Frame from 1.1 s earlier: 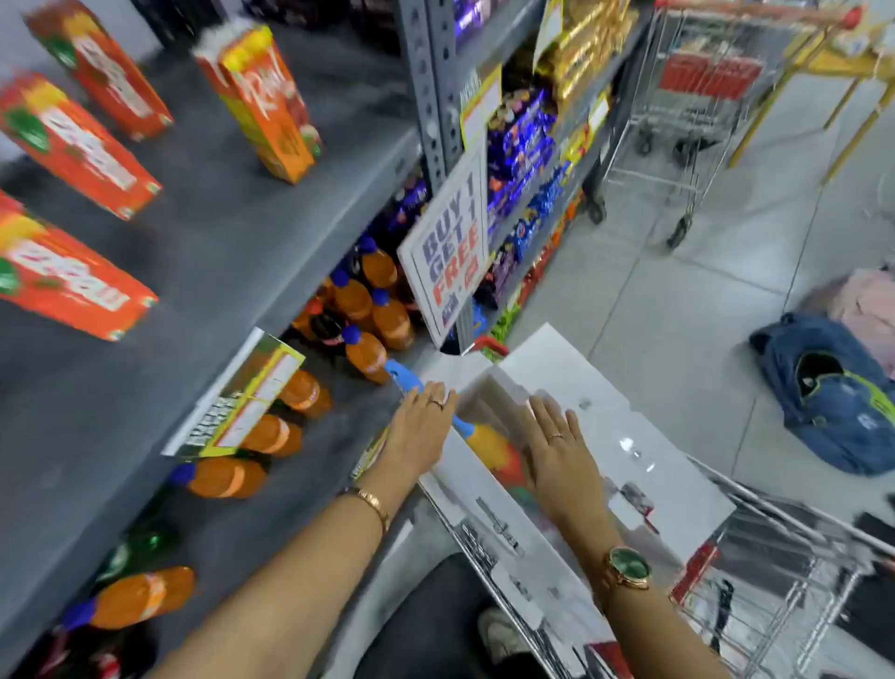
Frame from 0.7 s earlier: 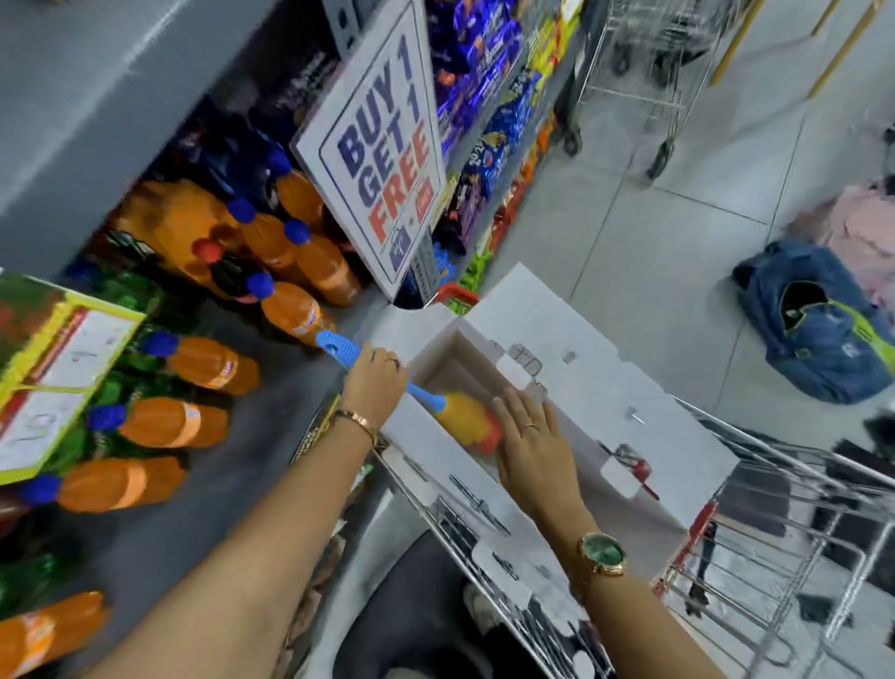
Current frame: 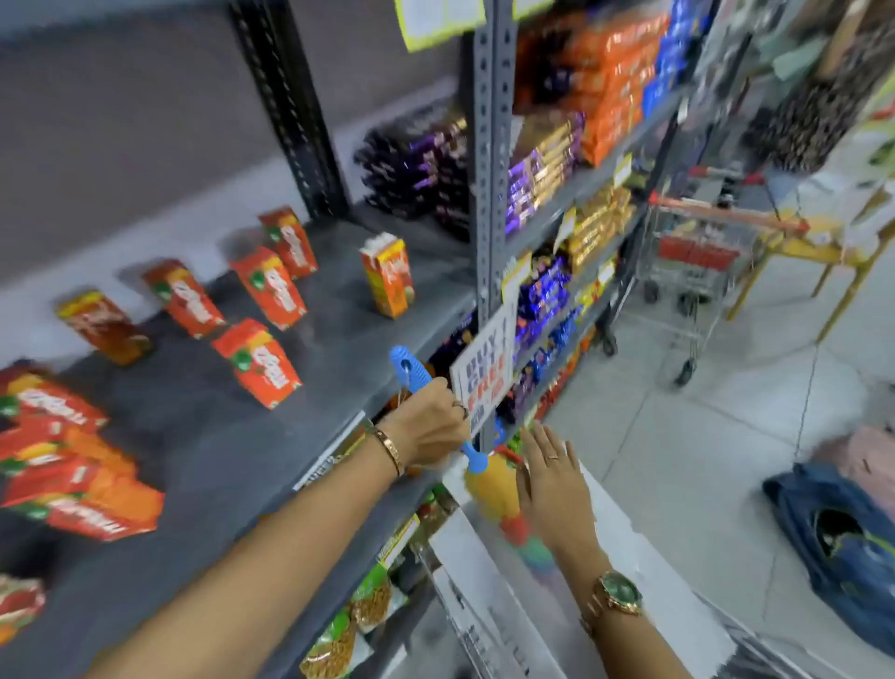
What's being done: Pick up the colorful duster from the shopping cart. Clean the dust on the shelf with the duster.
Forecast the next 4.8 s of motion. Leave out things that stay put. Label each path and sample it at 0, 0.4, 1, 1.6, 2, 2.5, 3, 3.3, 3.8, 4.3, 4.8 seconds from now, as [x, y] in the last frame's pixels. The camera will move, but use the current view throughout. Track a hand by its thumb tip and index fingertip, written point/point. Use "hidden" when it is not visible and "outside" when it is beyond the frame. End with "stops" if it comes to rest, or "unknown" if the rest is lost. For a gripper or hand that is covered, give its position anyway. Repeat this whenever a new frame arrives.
rainbow duster with blue handle: [496, 490] [284, 288] hidden hidden hidden hidden hidden hidden hidden hidden hidden
left hand: [410, 452]/[408, 448] outside unknown
right hand: [520, 455]/[524, 435] [424, 257]/[437, 245] unknown

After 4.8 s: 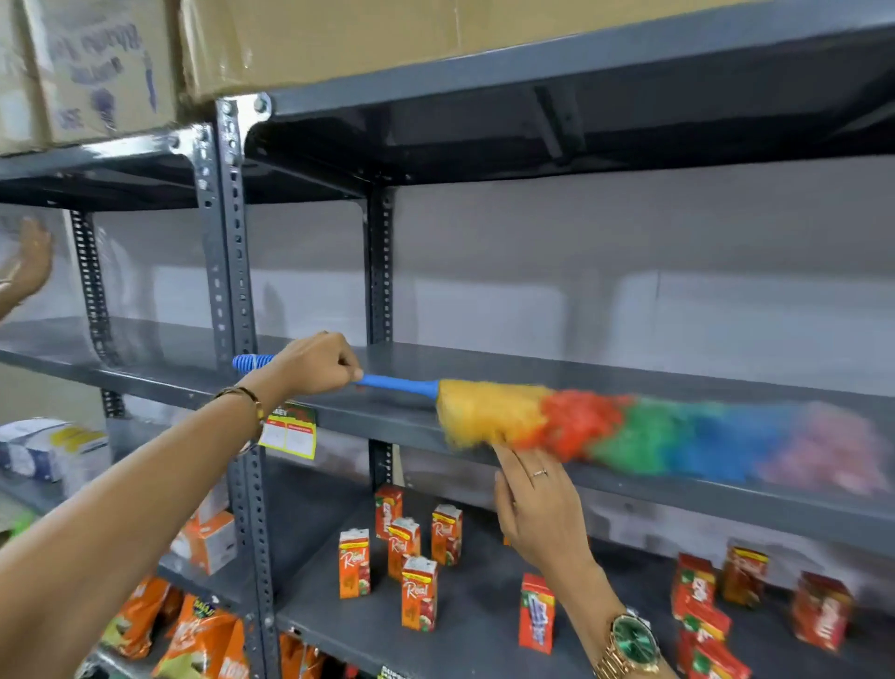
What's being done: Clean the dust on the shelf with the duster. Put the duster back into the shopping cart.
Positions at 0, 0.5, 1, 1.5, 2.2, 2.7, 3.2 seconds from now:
rainbow duster with blue handle: [503, 414] [643, 376] outside [854, 411] outside outside outside
left hand: [356, 366]/[364, 378] [531, 364]/[535, 360] [696, 378]/[695, 382] [690, 377]/[684, 377] [835, 439]/[774, 427] outside outside
right hand: [511, 461]/[504, 434] [699, 502]/[697, 464] [794, 535]/[787, 475] [791, 529]/[788, 475] outside outside outside

